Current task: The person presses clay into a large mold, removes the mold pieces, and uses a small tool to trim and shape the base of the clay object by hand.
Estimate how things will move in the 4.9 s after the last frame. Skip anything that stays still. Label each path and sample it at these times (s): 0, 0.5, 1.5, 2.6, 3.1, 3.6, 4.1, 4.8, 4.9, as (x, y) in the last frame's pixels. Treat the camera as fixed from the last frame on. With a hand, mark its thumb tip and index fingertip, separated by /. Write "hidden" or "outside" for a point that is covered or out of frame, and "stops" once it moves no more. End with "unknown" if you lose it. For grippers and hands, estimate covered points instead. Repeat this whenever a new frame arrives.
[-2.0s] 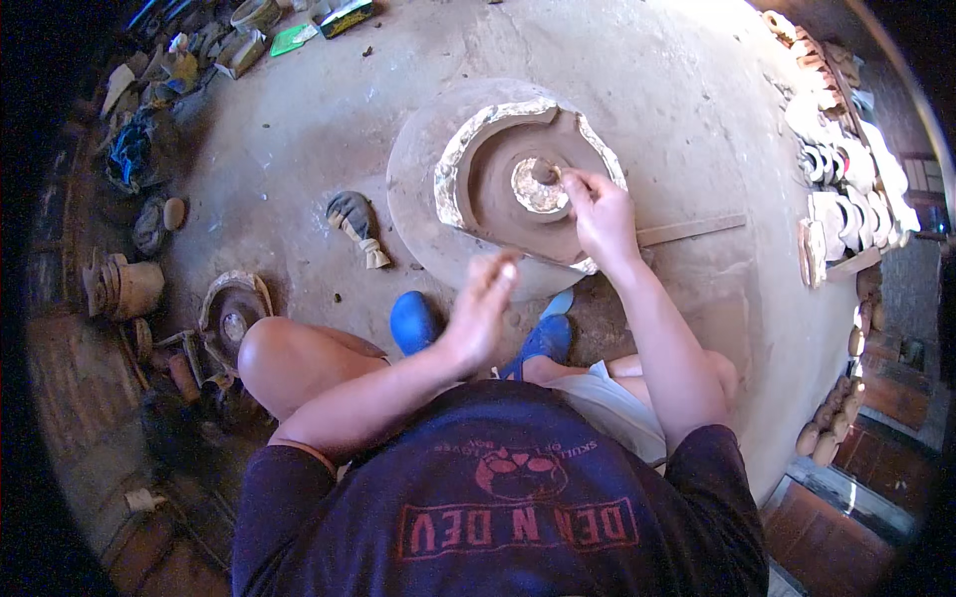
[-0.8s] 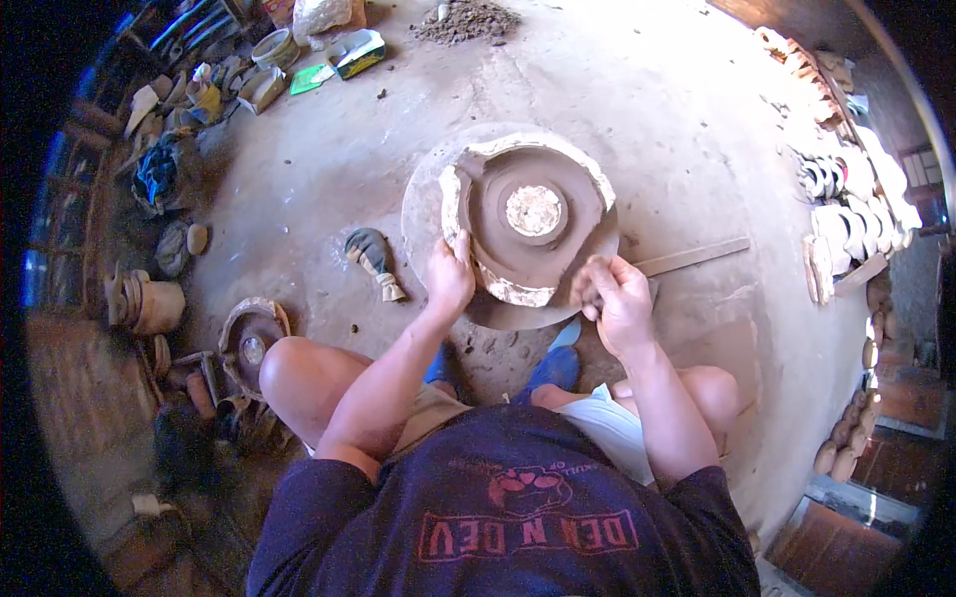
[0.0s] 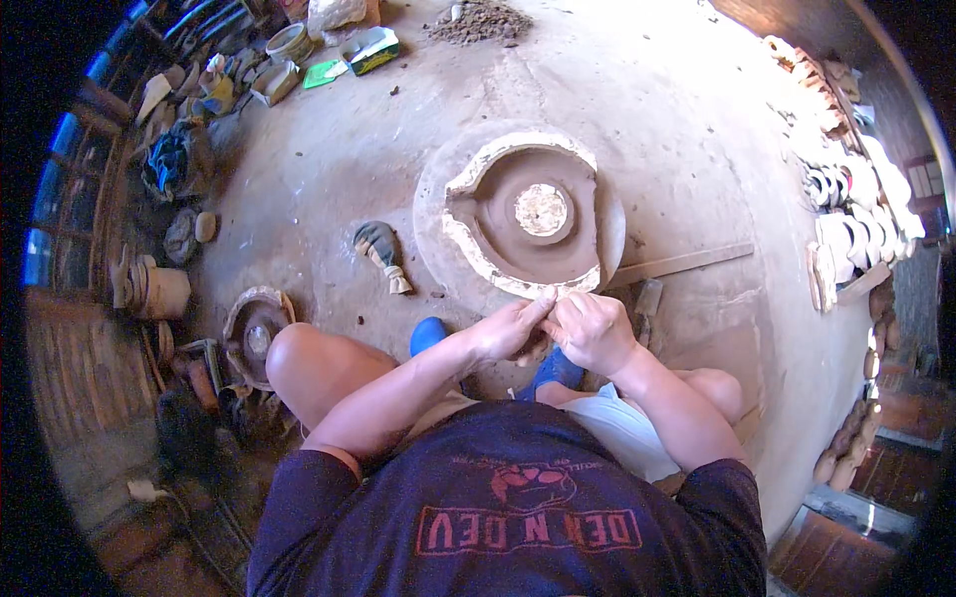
small lump of clay: (547, 324) (568, 299) (546, 198) stops
thin clay coil: hidden (576, 309) hidden (512, 305) (499, 269) (472, 220) (471, 211) (485, 227) (485, 228)
left hand: (551, 292)/(551, 339) (571, 279)/(561, 283) (537, 254)/(583, 206) (468, 266)/(499, 205) (483, 228)/(452, 188) (461, 228)/(457, 215) (465, 213)/(455, 202) stops
right hand: (548, 331)/(558, 310) (571, 323)/(576, 315) (580, 296)/(614, 206) (554, 316)/(522, 233) (514, 250)/(488, 223) (477, 232)/(476, 221) (471, 220)/(478, 212) (484, 228)/(496, 227) (485, 228)/(496, 231)

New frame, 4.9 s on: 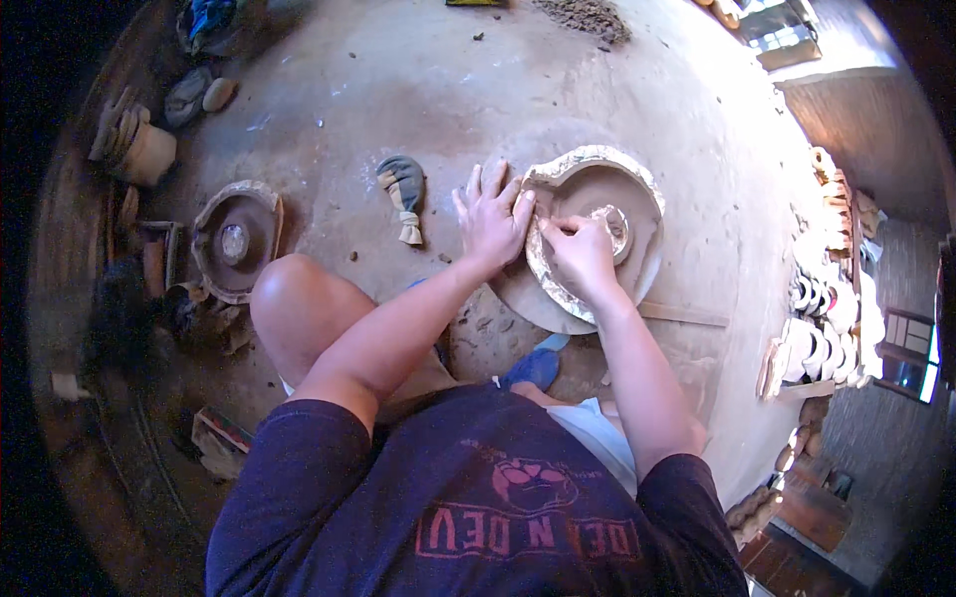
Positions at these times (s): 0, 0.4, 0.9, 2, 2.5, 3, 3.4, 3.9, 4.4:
round clay-lined plaster mold half: (602, 234) (600, 234) (600, 231) (587, 231) (584, 232) (582, 232) (581, 233) (579, 230) (589, 230)
thin clay coil: (545, 222) (545, 235) (552, 253) (551, 273) (559, 280) (565, 289) (571, 293) hidden hidden
left hand: (534, 199)/(520, 179) (532, 198)/(519, 179) (534, 189)/(522, 172) (531, 169)/(526, 156) (534, 165)/(529, 155) (536, 159)/(531, 151) (534, 158)/(530, 149) (528, 162)/(525, 151) (514, 194)/(507, 175)
right hand: (548, 224)/(552, 230) (550, 237)/(552, 245) (552, 257)/(556, 256) (554, 286)/(558, 277) (563, 294)/(564, 286) (571, 303)/(569, 293) (580, 309)/(575, 297) (598, 324)/(592, 293) (584, 328)/(585, 288)

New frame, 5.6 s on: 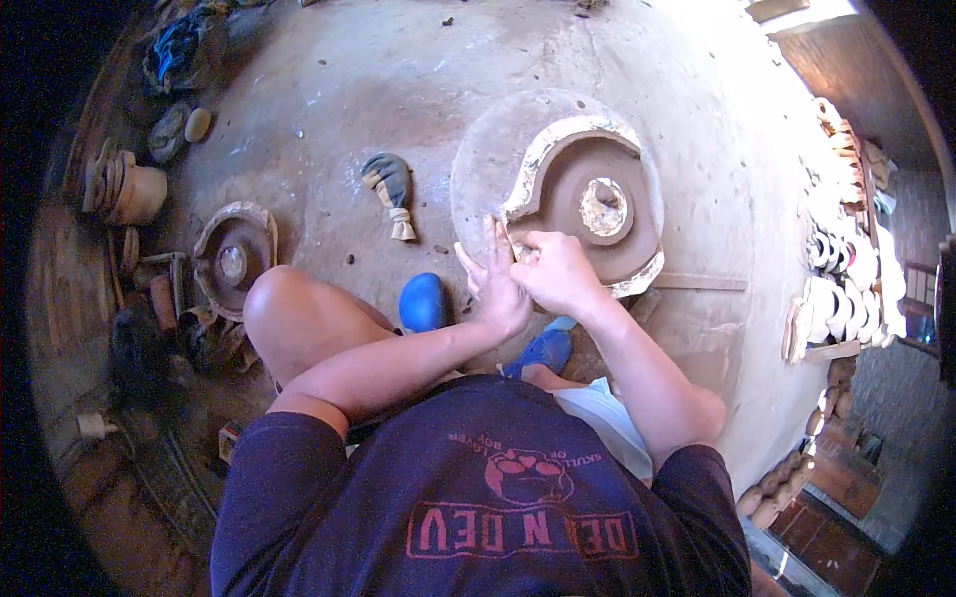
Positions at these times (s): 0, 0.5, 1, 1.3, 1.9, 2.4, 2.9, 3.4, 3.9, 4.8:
round clay-lined plaster mold half: (597, 210) (598, 210) (609, 207) (626, 208) (623, 202) stops
round gray turntable: (556, 197) (567, 202) (577, 203) (588, 204) (578, 207) (575, 205) (572, 206) (568, 207) (580, 200) (580, 200)
small lump of clay: (605, 194) (608, 191) (591, 250) (574, 280) (517, 196) (519, 208) (524, 218) (530, 235) stops
left hand: (527, 263)/(502, 223) (513, 220)/(506, 196) (530, 239)/(506, 218) (581, 281)/(560, 278) (529, 197)/(520, 191) (535, 215)/(520, 202) (542, 227)/(525, 215) (550, 247)/(529, 228) (562, 257)/(532, 235) (561, 255)/(532, 231)
right hand: (522, 265)/(522, 230) (605, 204)/(609, 181) (592, 254)/(595, 252) (577, 301)/(581, 287) (604, 256)/(601, 244) (612, 282)/(604, 262) (609, 287)/(613, 257) (602, 322)/(607, 274) (612, 322)/(614, 277) (589, 281)/(593, 249)

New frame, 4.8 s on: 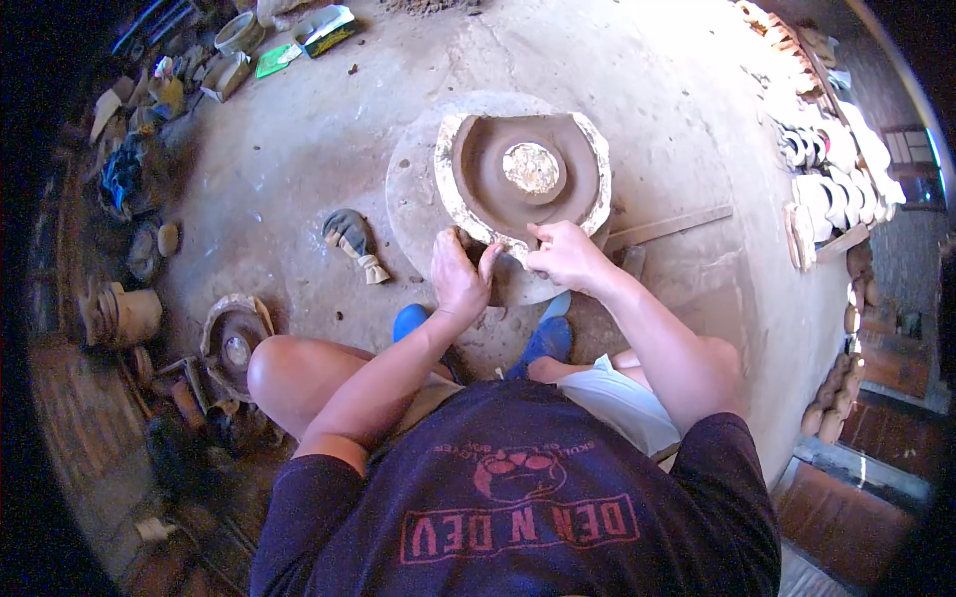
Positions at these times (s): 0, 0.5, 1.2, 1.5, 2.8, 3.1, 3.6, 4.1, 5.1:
round clay-lined plaster mold half: (527, 170) (547, 180) (579, 190) (557, 162) stops
small lump of clay: (466, 240) (523, 285) (682, 508) hidden hidden hidden hidden hidden hidden
small rolled piece of clay: hidden hidden hidden hidden (626, 493) (679, 468) (781, 442) (696, 320) (682, 282)
left hand: (499, 245)/(464, 234) (524, 276)/(523, 286) (653, 192)/(622, 189) (662, 166)/(622, 158) (647, 220)/(615, 211) (708, 264)/(685, 239) (738, 361)/(721, 364) (678, 232)/(706, 239) (701, 291)/(661, 181)
right hand: (530, 259)/(531, 228) (527, 297)/(535, 265) (685, 499)/(679, 500) (629, 531)/(634, 538) (633, 486)/(627, 486) (698, 461)/(690, 455) (809, 440)/(786, 441) (710, 415)/(714, 261) (733, 306)/(669, 210)

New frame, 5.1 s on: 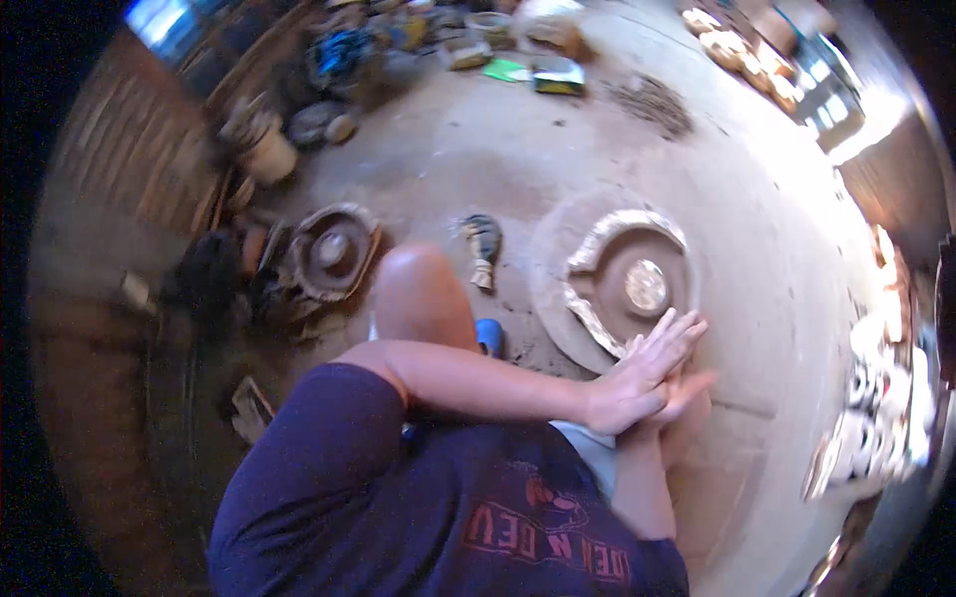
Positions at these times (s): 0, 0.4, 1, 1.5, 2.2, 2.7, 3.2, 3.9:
small rolled piece of clay: (668, 385) (658, 368) (642, 341) (646, 324) (669, 281) (668, 281) (670, 281) (667, 263)
left hand: (678, 399)/(690, 315) (677, 353)/(669, 292) (640, 361)/(654, 281) (643, 302)/(656, 262) (605, 226)/(600, 207) (600, 228)/(597, 218) (594, 241)/(593, 224) (595, 224)/(599, 213)
right hand: (693, 415)/(686, 335) (679, 394)/(664, 322) (678, 331)/(645, 282) (681, 306)/(652, 274) (666, 281)/(671, 276) (670, 277)/(672, 280) (668, 278)/(670, 281) (665, 261)/(669, 266)

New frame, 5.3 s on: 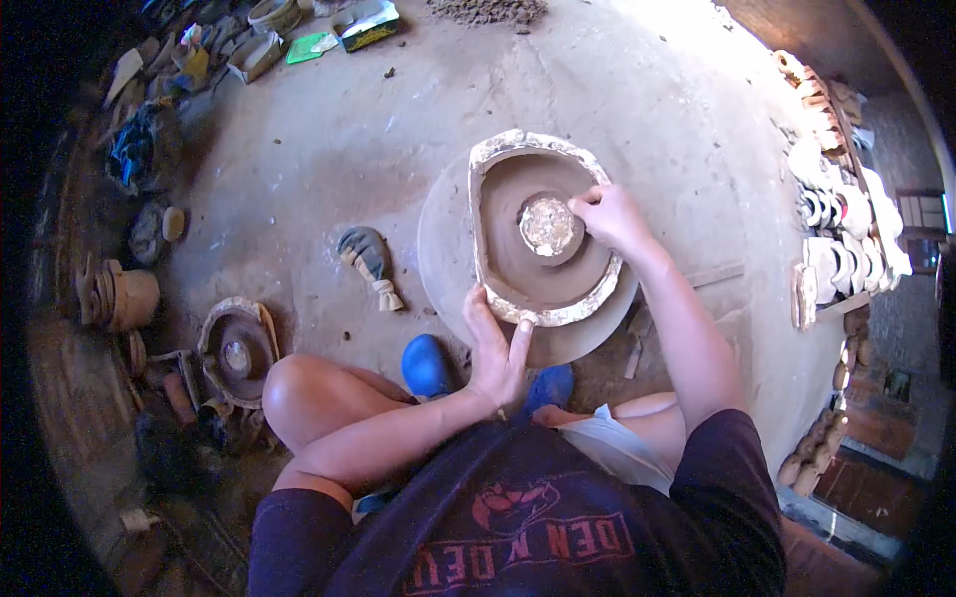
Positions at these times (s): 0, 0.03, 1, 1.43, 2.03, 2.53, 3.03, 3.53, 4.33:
round clay-lined plaster mold half: (547, 228) (546, 228) (538, 245) (542, 250) (549, 258) (556, 258) (563, 254) stops
small rolled piece of clay: (577, 206) (576, 205) (560, 218) (570, 223) (578, 232) (588, 232) (591, 228) (595, 230) (605, 247)
left hand: (526, 322)/(478, 285) (527, 324)/(481, 288) (478, 218)/(462, 196) (447, 237)/(443, 223) (461, 242)/(453, 242) (481, 291)/(471, 294) (521, 323)/(516, 332) (540, 329)/(542, 353) (544, 330)/(544, 354)
right hand: (574, 204)/(580, 205) (573, 205)/(579, 207) (560, 216)/(565, 211) (567, 226)/(571, 222) (576, 236)/(580, 231) (585, 234)/(588, 228) (585, 230)/(590, 223) (595, 236)/(597, 221) (601, 248)/(610, 247)

